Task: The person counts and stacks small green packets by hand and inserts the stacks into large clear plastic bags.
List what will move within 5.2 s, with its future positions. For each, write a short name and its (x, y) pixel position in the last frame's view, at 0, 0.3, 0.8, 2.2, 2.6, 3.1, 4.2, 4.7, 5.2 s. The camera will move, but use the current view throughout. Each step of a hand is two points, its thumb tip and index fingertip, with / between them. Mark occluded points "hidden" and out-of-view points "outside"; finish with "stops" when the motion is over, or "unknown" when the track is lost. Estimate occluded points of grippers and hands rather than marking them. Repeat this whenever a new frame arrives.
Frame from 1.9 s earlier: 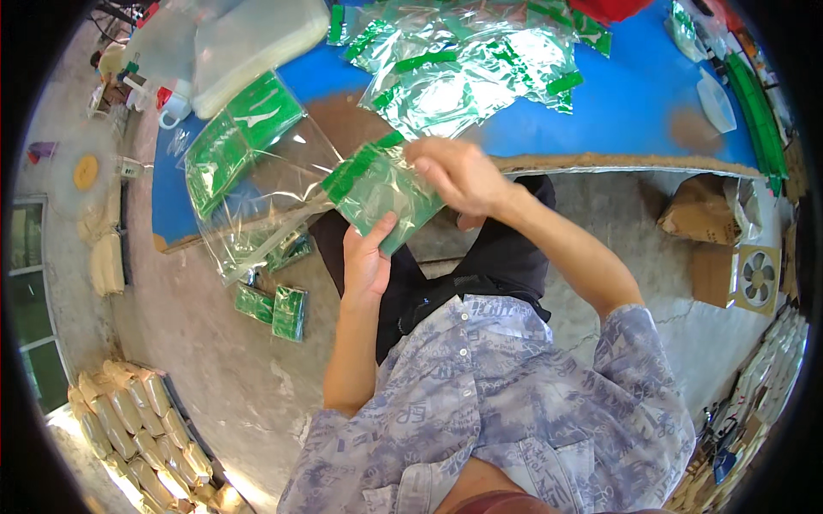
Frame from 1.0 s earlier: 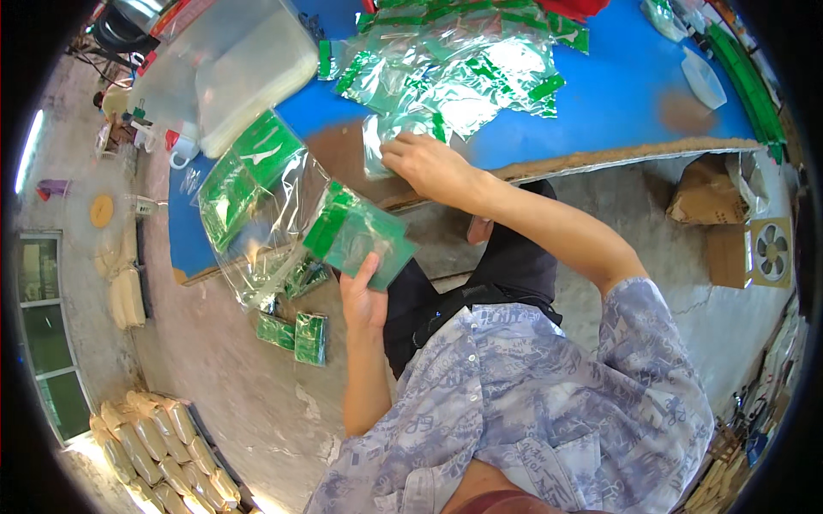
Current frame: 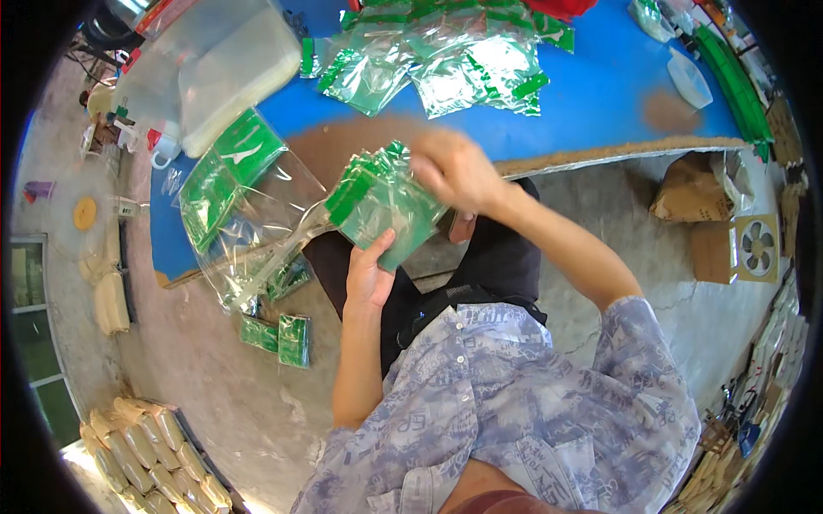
stack of small green packets: (383, 209) (377, 207) (384, 207) (352, 212) (378, 223) (370, 211) (365, 216) (368, 210) (385, 215)
left hand: (388, 235)/(386, 212) (383, 235)/(378, 213) (385, 234)/(380, 211) (370, 241)/(360, 217) (387, 254)/(379, 223) (385, 238)/(373, 212) (378, 258)/(379, 226) (378, 248)/(372, 218) (385, 256)/(387, 225)
right hand: (416, 169)/(419, 156) (417, 190)/(427, 187) (446, 188)/(429, 184) (389, 171)/(372, 168) (374, 101)/(371, 69) (404, 169)/(389, 158) (414, 175)/(412, 161) (404, 110)/(408, 92) (439, 182)/(428, 161)

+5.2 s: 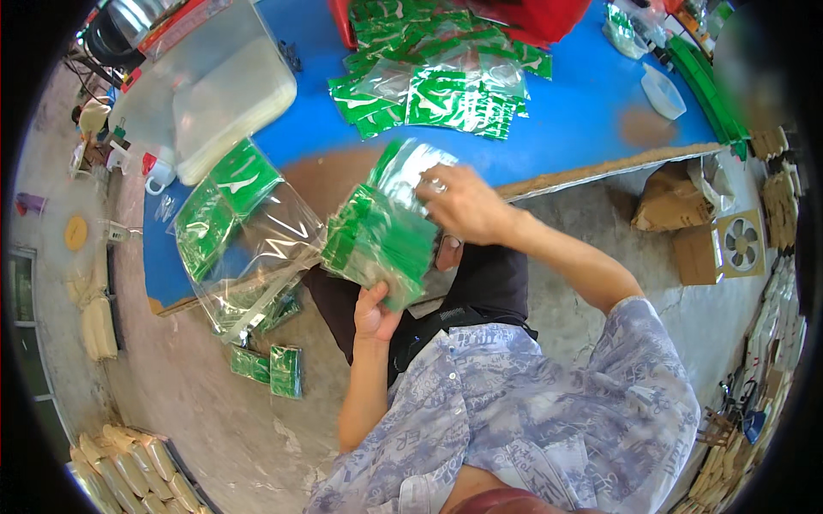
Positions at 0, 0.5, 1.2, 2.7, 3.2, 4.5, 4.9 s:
stack of small green packets: (379, 244) (357, 269) (341, 280) (348, 271) (349, 263) (328, 173) (366, 161)
left hand: (381, 284)/(381, 253) (359, 309)/(371, 265) (339, 324)/(347, 281) (354, 314)/(346, 283) (356, 310)/(348, 279) (378, 231)/(351, 199) (382, 203)/(344, 150)
right hand: (431, 211)/(420, 190) (421, 221)/(411, 203) (408, 235)/(392, 205) (368, 182)/(368, 170) (416, 234)/(387, 195) (388, 227)/(400, 95) (389, 204)/(395, 130)

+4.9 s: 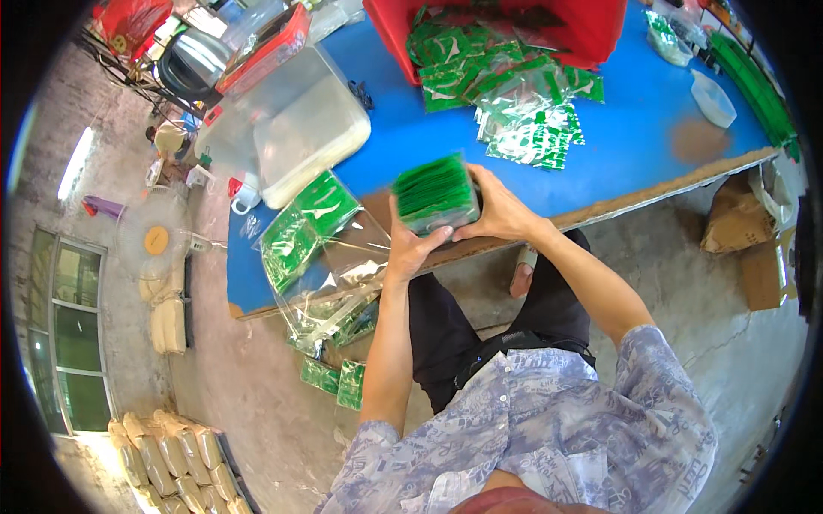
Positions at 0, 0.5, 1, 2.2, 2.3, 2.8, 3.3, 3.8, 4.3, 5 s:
stack of small green packets: (435, 194) (428, 191) (421, 194) (426, 196) (426, 190) (434, 236) (462, 256) (446, 234) (492, 277) (476, 266)
left hand: (450, 232)/(415, 184) (450, 229)/(409, 174) (447, 234)/(400, 183) (449, 229)/(430, 200) (449, 228)/(432, 198) (425, 268)/(437, 234) (447, 273)/(419, 235) (466, 267)/(446, 243) (453, 289)/(467, 269) (329, 306)/(321, 272)
right hand: (456, 232)/(459, 165) (451, 229)/(445, 160) (448, 233)/(441, 174) (453, 231)/(452, 185) (452, 233)/(456, 187) (466, 218)/(422, 286) (477, 260)/(481, 204) (460, 255)/(481, 208) (465, 236)/(458, 255) (486, 235)/(469, 244)

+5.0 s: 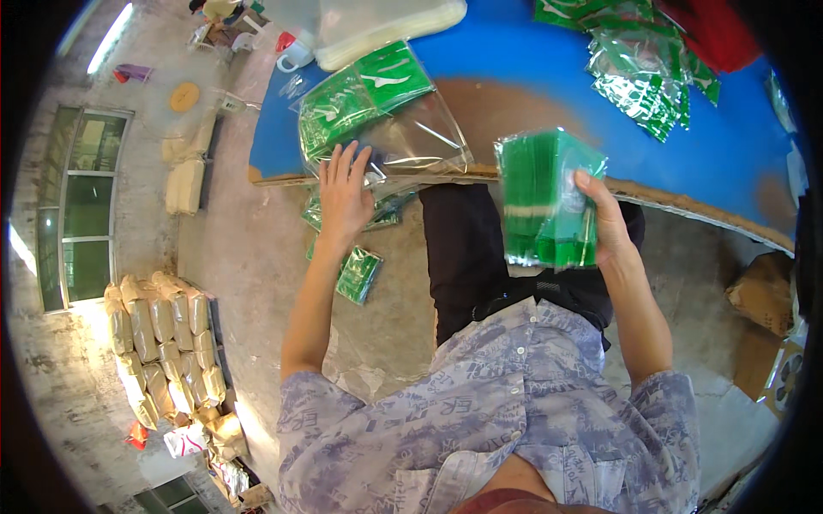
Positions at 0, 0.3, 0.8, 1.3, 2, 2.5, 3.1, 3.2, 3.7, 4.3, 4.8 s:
stack of small green packets: (550, 199) (512, 209) (490, 164) (461, 157) (384, 128) (425, 97) (417, 132) (413, 133) (451, 139) stops
large clear plastic bag: (379, 118) (379, 115) (412, 113) (447, 115) (441, 112) (418, 103) (424, 123) (423, 124) (462, 126) (474, 127) (478, 129)
left hand: (364, 188)/(366, 149) (361, 166)/(363, 152) (432, 147)/(434, 139) (416, 122)/(418, 109) (363, 90)/(364, 80) (445, 118)/(444, 109) (387, 123)/(388, 96) (388, 124)/(387, 94) (414, 132)/(397, 98) (421, 130)/(411, 77) (426, 126)/(416, 75)
right hand: (577, 172)/(547, 172) (529, 182)/(514, 166) (495, 140)/(504, 116) (450, 130)/(444, 125) (365, 76)/(364, 106) (486, 72)/(415, 84) (487, 57)/(406, 73) (481, 55)/(397, 75) (489, 74)/(496, 106) (500, 59)/(502, 94) (493, 78)/(498, 94)

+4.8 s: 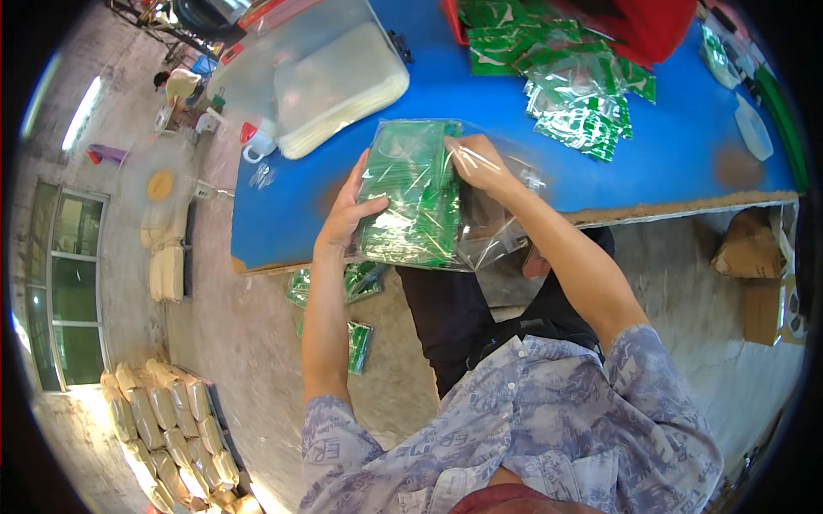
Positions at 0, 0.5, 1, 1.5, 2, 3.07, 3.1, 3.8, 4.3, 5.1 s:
large clear plastic bag: (437, 197) (445, 205) (442, 213) (436, 217) (439, 213) (326, 210) stops
stack of small green packets: hidden hidden hidden hidden hidden (643, 85) (646, 95) (479, 228) (451, 237) (437, 236)
left hand: (390, 203)/(373, 153) (397, 215)/(376, 149) (383, 220)/(370, 155) (354, 176)/(332, 142) (453, 214)/(430, 161) (449, 287)/(448, 264) (472, 296)/(473, 274) (487, 247)/(487, 239) (463, 255)/(457, 242) (445, 263)/(438, 244)
right hand: (443, 144)/(450, 156) (459, 160)/(459, 154) (451, 218)/(453, 232) (511, 291)/(498, 296) (547, 386)/(569, 378) (634, 105)/(645, 89) (638, 116)/(649, 100) (545, 137)/(546, 119) (529, 114)/(527, 98) (491, 146)/(506, 145)

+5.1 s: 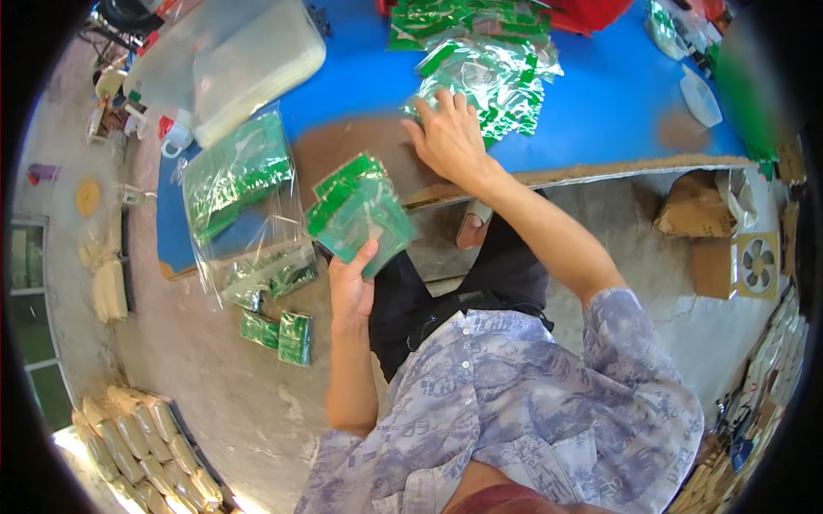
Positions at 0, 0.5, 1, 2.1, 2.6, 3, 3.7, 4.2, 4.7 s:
stack of small green packets: (360, 216) (362, 215) (352, 231) (364, 216) (367, 217) (375, 210) (354, 233) (373, 217) (368, 214)
left hand: (371, 243)/(363, 223) (377, 244)/(366, 221) (363, 251)/(352, 227) (370, 253)/(355, 229) (373, 250)/(362, 227) (380, 246)/(371, 222) (362, 263)/(352, 238) (379, 253)/(367, 228) (374, 251)/(372, 230)
right hand: (412, 115)/(428, 113) (432, 106)/(452, 88) (407, 175)/(426, 161) (393, 129)/(411, 136) (410, 122)/(423, 129) (400, 149)/(410, 143) (415, 131)/(431, 120) (400, 140)/(390, 138) (401, 200)/(406, 191)

